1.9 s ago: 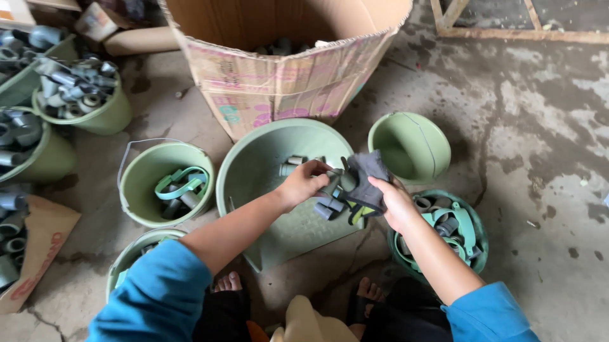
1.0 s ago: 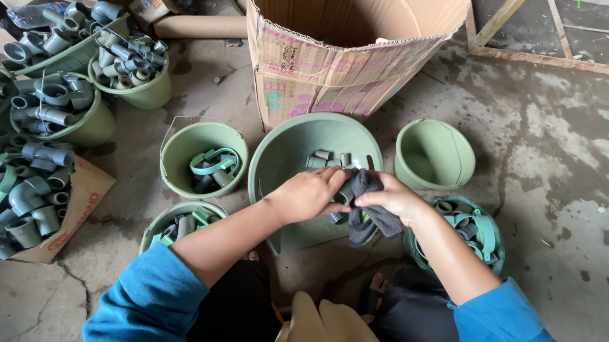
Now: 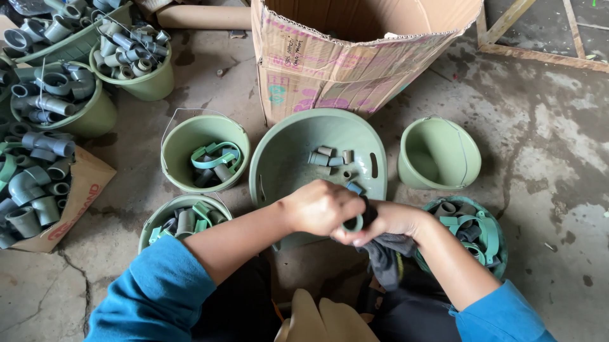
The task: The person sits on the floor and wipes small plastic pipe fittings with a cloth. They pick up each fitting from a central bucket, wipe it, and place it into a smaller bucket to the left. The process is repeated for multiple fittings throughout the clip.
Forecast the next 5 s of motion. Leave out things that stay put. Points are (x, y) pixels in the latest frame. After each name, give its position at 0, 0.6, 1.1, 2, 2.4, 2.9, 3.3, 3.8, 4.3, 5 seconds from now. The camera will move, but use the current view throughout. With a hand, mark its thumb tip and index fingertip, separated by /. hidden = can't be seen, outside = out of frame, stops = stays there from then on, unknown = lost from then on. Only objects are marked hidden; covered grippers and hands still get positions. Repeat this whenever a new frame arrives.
dark gray cloth with lime patches: (386, 255) (366, 201) (358, 187) (399, 241) (388, 186) (362, 188) (399, 169) (394, 194) (389, 215) (377, 187)
green-gray elbow pipe fitting: (354, 219) (352, 165) (340, 177) (376, 220) (369, 186) (366, 190) (363, 194) (339, 156) (364, 181) (353, 183)
left hand: (363, 239)/(356, 212) (361, 175)/(354, 170) (360, 180)/(349, 180) (370, 209)/(365, 207) (363, 200)/(367, 174) (350, 203)/(347, 188) (359, 210)/(361, 180) (325, 164)/(347, 146) (348, 189)/(368, 165) (349, 188)/(350, 176)
right hand: (349, 250)/(357, 239) (341, 200)/(354, 178) (348, 197)/(356, 159) (380, 249)/(367, 222) (374, 204)/(387, 161) (342, 196)/(358, 165) (388, 154)/(394, 162) (391, 172)/(401, 149) (379, 195)/(382, 179) (379, 196)/(384, 182)

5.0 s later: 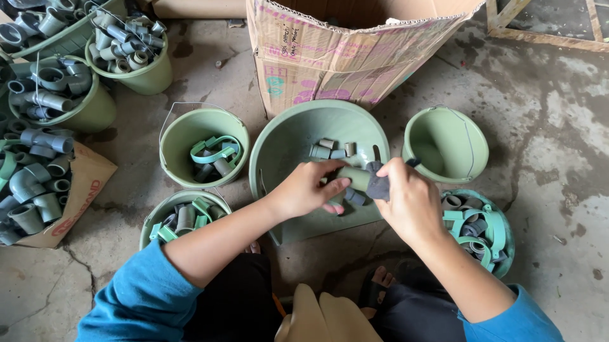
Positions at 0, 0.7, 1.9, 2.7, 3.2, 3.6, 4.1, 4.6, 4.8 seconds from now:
dark gray cloth with lime patches: (379, 181) (389, 208) (370, 228) (352, 182) (348, 173) (336, 175) (244, 175) (217, 159) (223, 158)
green-gray elbow pipe fitting: (353, 178) (332, 145) (340, 180) (320, 145) (327, 164) (307, 186) (205, 160) (196, 150) (195, 141)
left hand: (349, 183)/(350, 170) (332, 154)/(327, 130) (342, 193)/(354, 165) (325, 138)/(328, 143) (327, 177)/(321, 148) (311, 187)/(314, 173) (211, 167)/(207, 164) (201, 155)/(191, 154) (205, 146)/(190, 141)
right hand: (381, 191)/(386, 176) (371, 188)/(367, 172) (341, 206)/(350, 188) (359, 184)/(360, 184) (365, 156)/(363, 136) (334, 146)/(336, 148) (229, 155)/(241, 153) (204, 147)/(222, 144) (209, 147)/(227, 146)

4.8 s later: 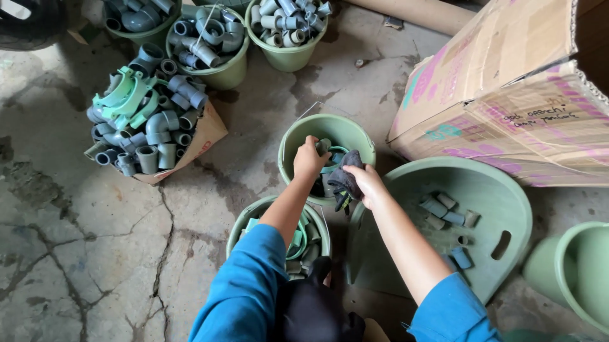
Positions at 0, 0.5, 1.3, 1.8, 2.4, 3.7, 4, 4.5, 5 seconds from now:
dark gray cloth with lime patches: (346, 179) (376, 195) (527, 330) (556, 341) (512, 330) outside outside outside outside
blue-gray straight pipe adapter: (444, 286) (444, 286) (444, 286) (444, 286) (448, 268) outside outside outside outside
left hand: (330, 156)/(317, 143) (336, 158)/(333, 151) (530, 308)/(526, 283) (436, 263)/(440, 260) (430, 277)/(434, 279) outside (596, 328)/outside outside outside/(596, 324)
right hand: (341, 165)/(354, 165) (365, 187)/(386, 177) (558, 321)/(519, 309) (575, 339)/(563, 335) (526, 319)/(514, 321) (574, 311)/(573, 301) outside outside outside

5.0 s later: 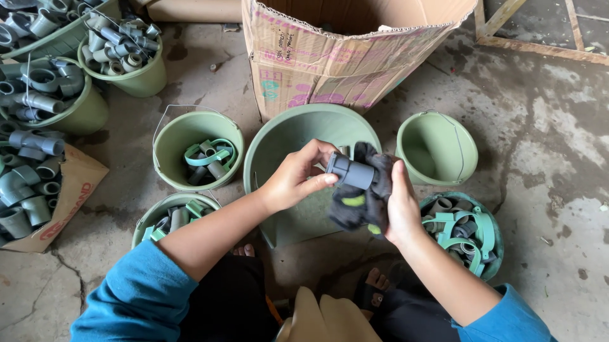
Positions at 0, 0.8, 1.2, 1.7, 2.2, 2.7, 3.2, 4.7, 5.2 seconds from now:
dark gray cloth with lime patches: (364, 195) (382, 186) (366, 189) (369, 169) (353, 190) (368, 199) (376, 184) (392, 206) (376, 183)
blue-gray straight pipe adapter: (350, 172) (326, 169) (328, 163) (337, 186) (348, 185) (357, 184) (353, 187) (355, 183) (345, 189)
left hand: (336, 178)/(336, 157) (339, 164)/(331, 159) (356, 178)/(346, 158) (350, 184)/(358, 176) (340, 195)/(341, 170) (365, 197)/(345, 179) (355, 181)/(339, 197) (345, 193)/(358, 168) (340, 165)/(348, 192)
right hand: (393, 161)/(381, 163) (402, 150)/(391, 145) (383, 163)/(374, 164) (367, 166)/(372, 151) (340, 185)/(352, 148) (367, 165)/(370, 162) (369, 183)/(374, 174) (380, 193)/(379, 163) (375, 198)/(379, 169)

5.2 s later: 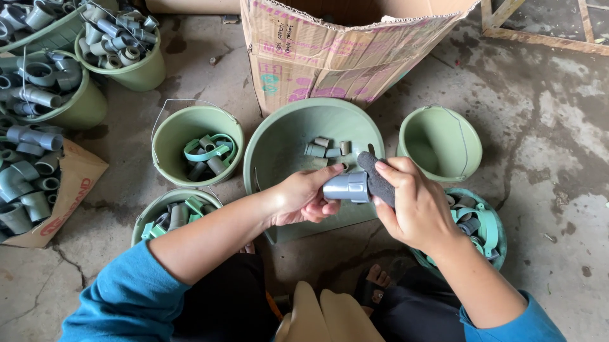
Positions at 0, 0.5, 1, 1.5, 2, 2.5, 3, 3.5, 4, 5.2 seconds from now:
dark gray cloth with lime patches: (378, 181) (389, 230) (375, 181) (369, 212) (378, 195) (351, 195) (368, 234) (351, 207) (360, 184) (213, 167)
blue-gray straight pipe adapter: (346, 187) (361, 187) (343, 178) (342, 169) (339, 189) (322, 208) (328, 183) (345, 188) (341, 182) (197, 165)
left hand: (341, 162)/(350, 189) (347, 199)/(352, 187) (340, 152)/(346, 174) (348, 178)/(350, 156) (358, 219)/(337, 164) (328, 157)/(336, 198) (323, 184)/(319, 167) (349, 208)/(346, 181) (330, 151)/(330, 142) (196, 167)/(194, 172)
right hand: (377, 197)/(381, 167) (383, 190)/(375, 179) (377, 190)/(377, 165) (382, 176)/(371, 160) (368, 192)/(376, 166) (351, 205)/(352, 192) (359, 191)/(343, 187) (355, 181)/(357, 167) (360, 173)/(368, 158) (201, 142)/(210, 147)

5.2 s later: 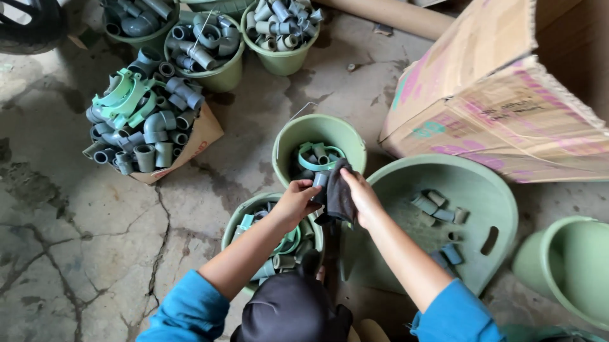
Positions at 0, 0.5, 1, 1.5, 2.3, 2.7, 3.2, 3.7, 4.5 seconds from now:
dark gray cloth with lime patches: (338, 193) (343, 192) (361, 206) (505, 295) (531, 332) (522, 325) (540, 324) (569, 341) outside
dark gray tee pipe fitting: (442, 262) (442, 262) (442, 262) (442, 262) (442, 262) (445, 268) (476, 248) (549, 316) (550, 336)
left hand: (320, 185)/(311, 184) (312, 191)/(312, 175) (334, 186)/(337, 174) (497, 259)/(487, 248) (440, 259)/(442, 255) (435, 260)/(441, 259) (457, 252)/(465, 235) (505, 318)/(545, 299) outside/(551, 315)
right hand: (340, 166)/(340, 170) (342, 171)/(343, 178) (354, 197)/(370, 190) (525, 298)/(510, 283) (545, 322)/(530, 321) (536, 314)/(523, 316) (561, 317)/(543, 315) outside/(563, 284) (576, 329)/(580, 320)

